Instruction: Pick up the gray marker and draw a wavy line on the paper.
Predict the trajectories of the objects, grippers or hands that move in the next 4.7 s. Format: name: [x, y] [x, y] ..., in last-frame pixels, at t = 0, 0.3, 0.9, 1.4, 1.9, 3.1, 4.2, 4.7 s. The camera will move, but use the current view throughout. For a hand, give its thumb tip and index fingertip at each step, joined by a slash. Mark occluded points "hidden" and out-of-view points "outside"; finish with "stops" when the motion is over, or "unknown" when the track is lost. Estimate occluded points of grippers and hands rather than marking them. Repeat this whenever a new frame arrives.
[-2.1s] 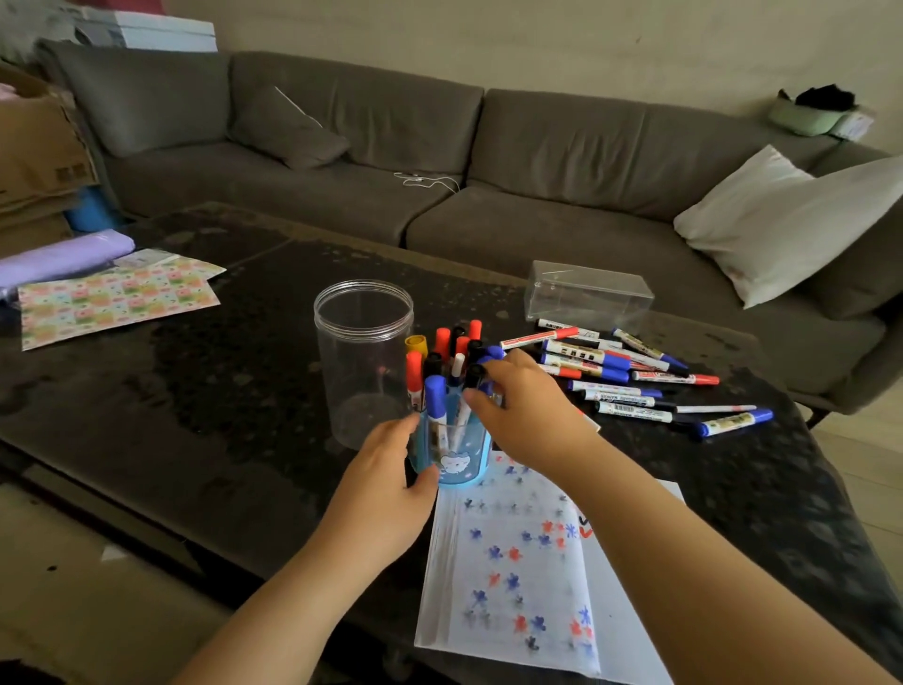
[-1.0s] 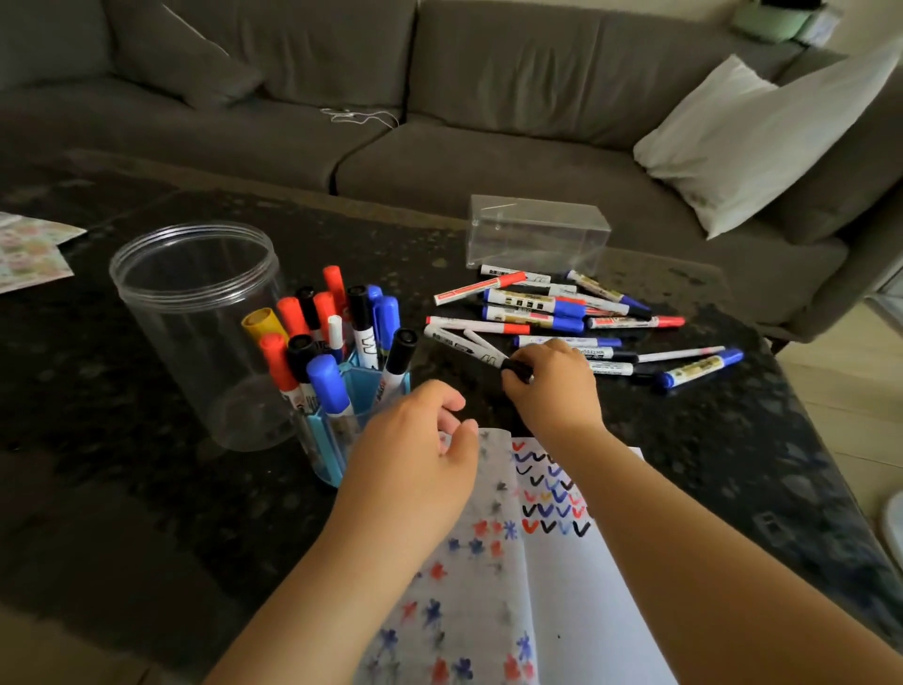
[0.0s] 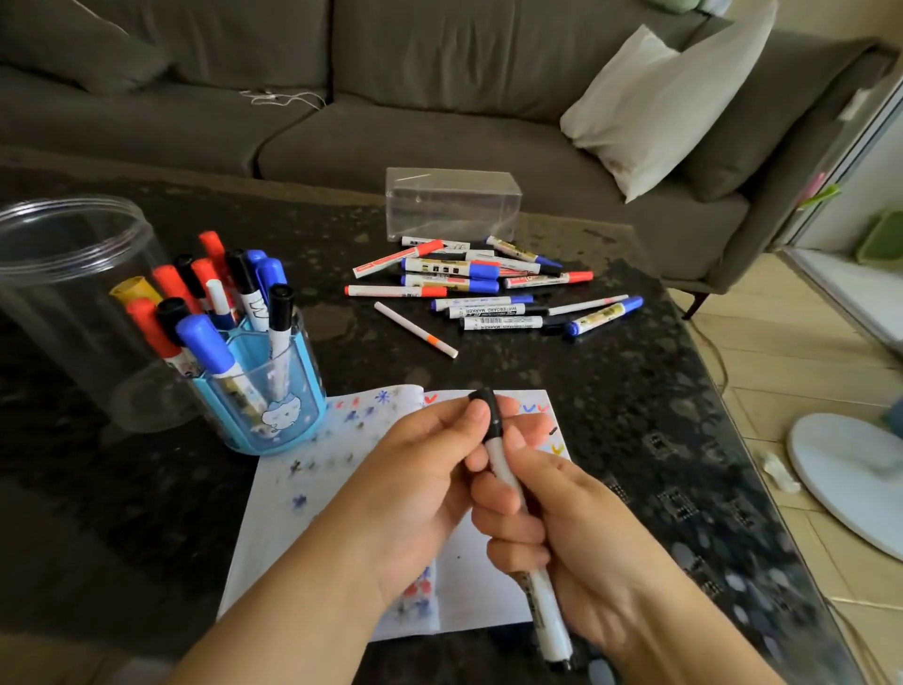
black-capped white marker: [519, 525] [467, 496] [602, 444] [585, 465] [580, 464] [602, 437] [468, 428] [387, 322]
left hand: [489, 406]/[525, 425] [442, 388]/[466, 400] [459, 433]/[457, 433] [478, 469]/[477, 448] [476, 467]/[473, 440] [493, 461]/[516, 450] [432, 435]/[438, 441] [274, 409]/[255, 400]
right hand: [499, 421]/[469, 467] [450, 483]/[444, 524] [542, 441]/[522, 424] [517, 453]/[516, 468] [514, 459]/[519, 481] [544, 425]/[551, 450] [479, 449]/[475, 435] [354, 324]/[363, 328]

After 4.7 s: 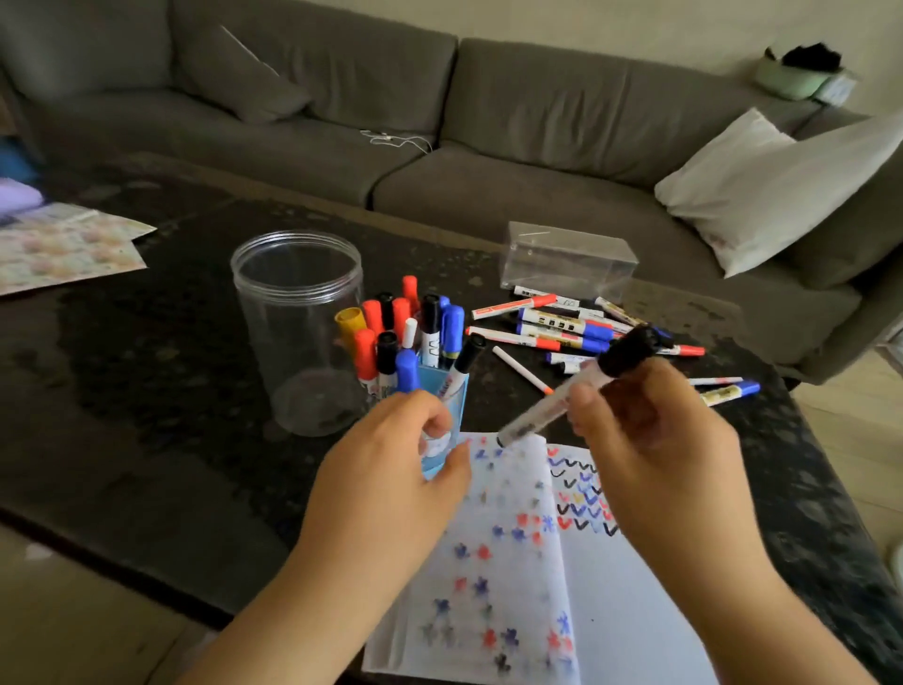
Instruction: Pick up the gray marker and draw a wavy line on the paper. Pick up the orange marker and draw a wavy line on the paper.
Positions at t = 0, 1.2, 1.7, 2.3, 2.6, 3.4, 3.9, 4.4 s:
black-capped white marker: [578, 387] [462, 323] stops
thin white and orange marker: [523, 371] [523, 371] [574, 370] [715, 586] [709, 584] [757, 573] [729, 533] [719, 540]
left hand: [465, 446]/[455, 436] [526, 440]/[520, 433] [547, 421]/[549, 403] [688, 481]/[721, 505] [679, 483]/[717, 510] [616, 490]/[617, 497] [605, 528]/[611, 534] [606, 525]/[613, 532]
right hand: [569, 389]/[580, 394] [568, 410]/[579, 387] [598, 374]/[595, 371] [696, 514]/[692, 553] [684, 512]/[688, 563] [718, 515]/[690, 490] [662, 522]/[660, 536] [655, 530]/[661, 549]

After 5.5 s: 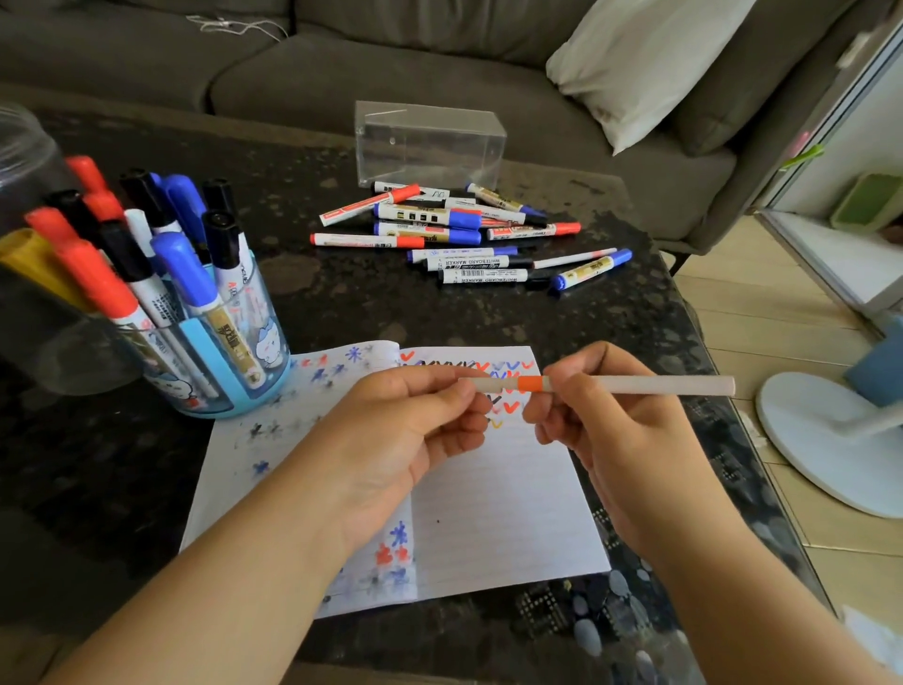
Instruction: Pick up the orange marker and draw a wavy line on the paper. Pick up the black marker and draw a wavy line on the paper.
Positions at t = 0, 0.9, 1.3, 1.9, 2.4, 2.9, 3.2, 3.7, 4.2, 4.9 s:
thin white and orange marker: [600, 384] [485, 335] [397, 329] [136, 268] [191, 307] [229, 287] stops
black-capped white marker with barcode: [494, 277] [494, 277] [494, 277] [494, 277] [494, 277] [494, 277] [494, 277] [487, 274] [560, 448] [529, 484]
left hand: [473, 388]/[499, 381] [421, 331]/[436, 346] [309, 311]/[308, 349] [125, 349]/[116, 323] [144, 339]/[144, 327] [334, 328]/[341, 339] [417, 318]/[426, 323] [410, 324]/[418, 323] [467, 338]/[486, 354] [480, 342]/[516, 360]
right hand: [545, 371]/[546, 394] [485, 380]/[493, 415] [381, 343]/[365, 326] [79, 236]/[114, 255] [150, 304]/[162, 261] [445, 349]/[445, 325] [542, 306]/[548, 276] [518, 276]/[520, 262] [540, 352]/[487, 375] [484, 397]/[470, 455]

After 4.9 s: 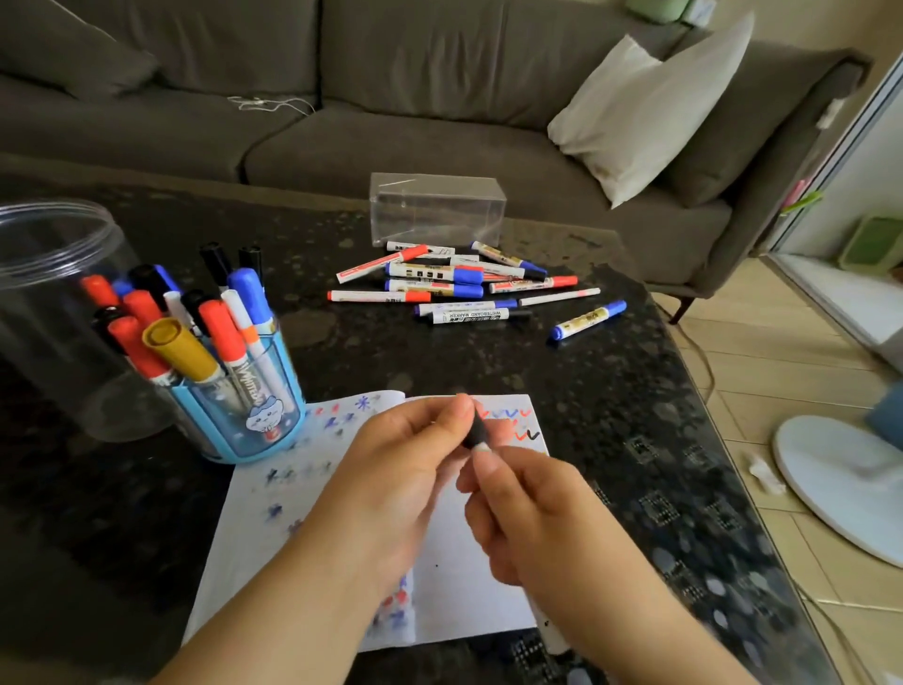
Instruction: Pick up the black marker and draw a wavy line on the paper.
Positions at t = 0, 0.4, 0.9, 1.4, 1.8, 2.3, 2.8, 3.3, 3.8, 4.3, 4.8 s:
black-capped white marker with barcode: [515, 530] [564, 514] [605, 446] [588, 465] [582, 468] [598, 459] [636, 441] [612, 427] [587, 432] [461, 454] [340, 329]
left hand: [471, 397]/[502, 414] [442, 399]/[446, 411] [473, 461]/[466, 457] [476, 460]/[469, 449] [477, 457]/[467, 449] [474, 448]/[471, 450] [469, 429]/[487, 425] [512, 460]/[531, 486] [505, 457]/[523, 491] [442, 422]/[440, 430] [223, 397]/[210, 377]
right hand: [474, 448]/[461, 502] [540, 454]/[529, 410] [534, 430]/[519, 429] [523, 452]/[530, 464] [514, 457]/[530, 476] [530, 440]/[541, 458] [571, 417]/[576, 447] [575, 406]/[564, 455] [547, 401]/[555, 454] [435, 460]/[434, 426] [338, 311]/[337, 309]

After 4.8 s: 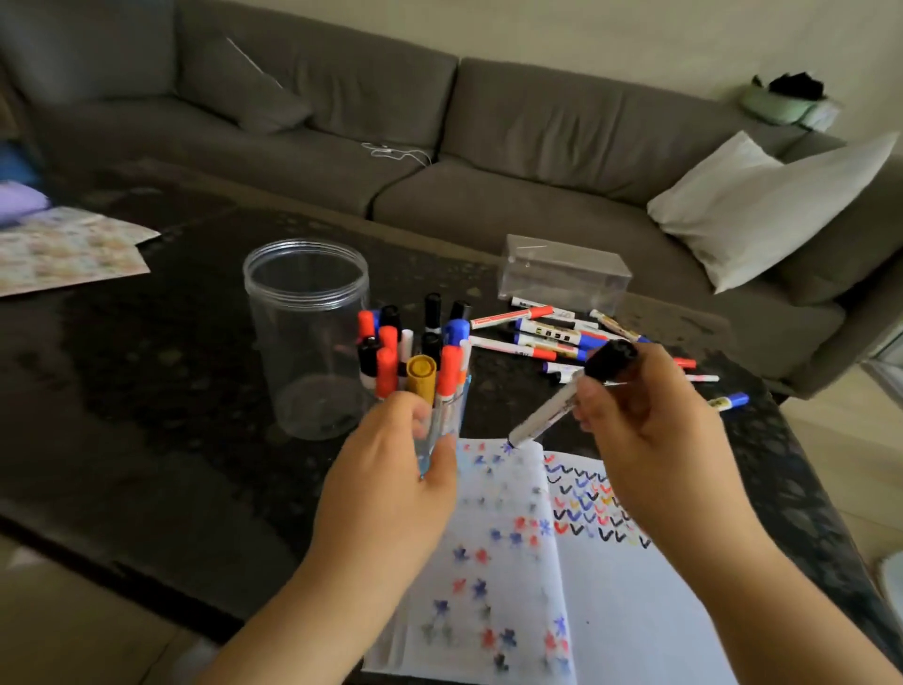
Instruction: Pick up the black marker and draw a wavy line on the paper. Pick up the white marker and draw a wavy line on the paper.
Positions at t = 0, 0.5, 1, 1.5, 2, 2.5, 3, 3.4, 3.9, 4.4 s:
black-capped white marker with barcode: [571, 394] [538, 368] [455, 368] [457, 380] [448, 383] stops
black-capped white marker: [567, 377] [567, 377] [567, 377] [567, 377] [567, 377] [593, 389] [730, 508] [719, 603] [688, 553] [722, 624]
left hand: [453, 430]/[441, 410] [398, 434]/[374, 363] [408, 433]/[381, 375] [461, 447]/[459, 437] [551, 425]/[552, 413] [573, 423]/[574, 410] [650, 452]/[657, 451] [704, 481]/[753, 508] [670, 487]/[721, 520] [713, 489]/[743, 528]
right hand: [574, 379]/[585, 380] [549, 357]/[553, 351] [455, 343]/[466, 308] [473, 377]/[464, 328] [629, 425]/[636, 395] [621, 396]/[624, 385] [737, 460]/[711, 461] [727, 510]/[678, 534] [670, 527]/[688, 580] [702, 513]/[689, 569]

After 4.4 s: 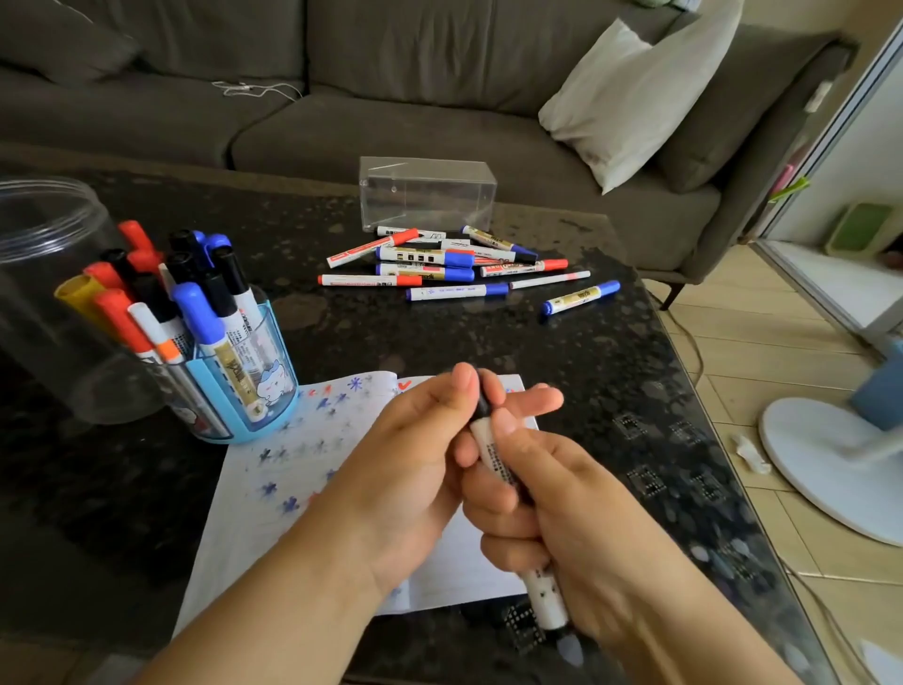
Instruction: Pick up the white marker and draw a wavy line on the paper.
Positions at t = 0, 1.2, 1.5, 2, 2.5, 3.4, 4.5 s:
black-capped white marker: [514, 508] [602, 423] [586, 434] [580, 436] [611, 407] [578, 393] [357, 370]
left hand: [478, 373]/[515, 408] [483, 443]/[481, 424] [496, 465]/[493, 443] [501, 460]/[497, 436] [467, 414]/[476, 414] [507, 443]/[519, 459] [281, 379]/[287, 378]
right hand: [485, 402]/[462, 463] [550, 388]/[519, 412] [530, 425]/[533, 439] [528, 432]/[538, 449] [543, 392]/[550, 406] [547, 364]/[537, 422] [376, 397]/[366, 381]

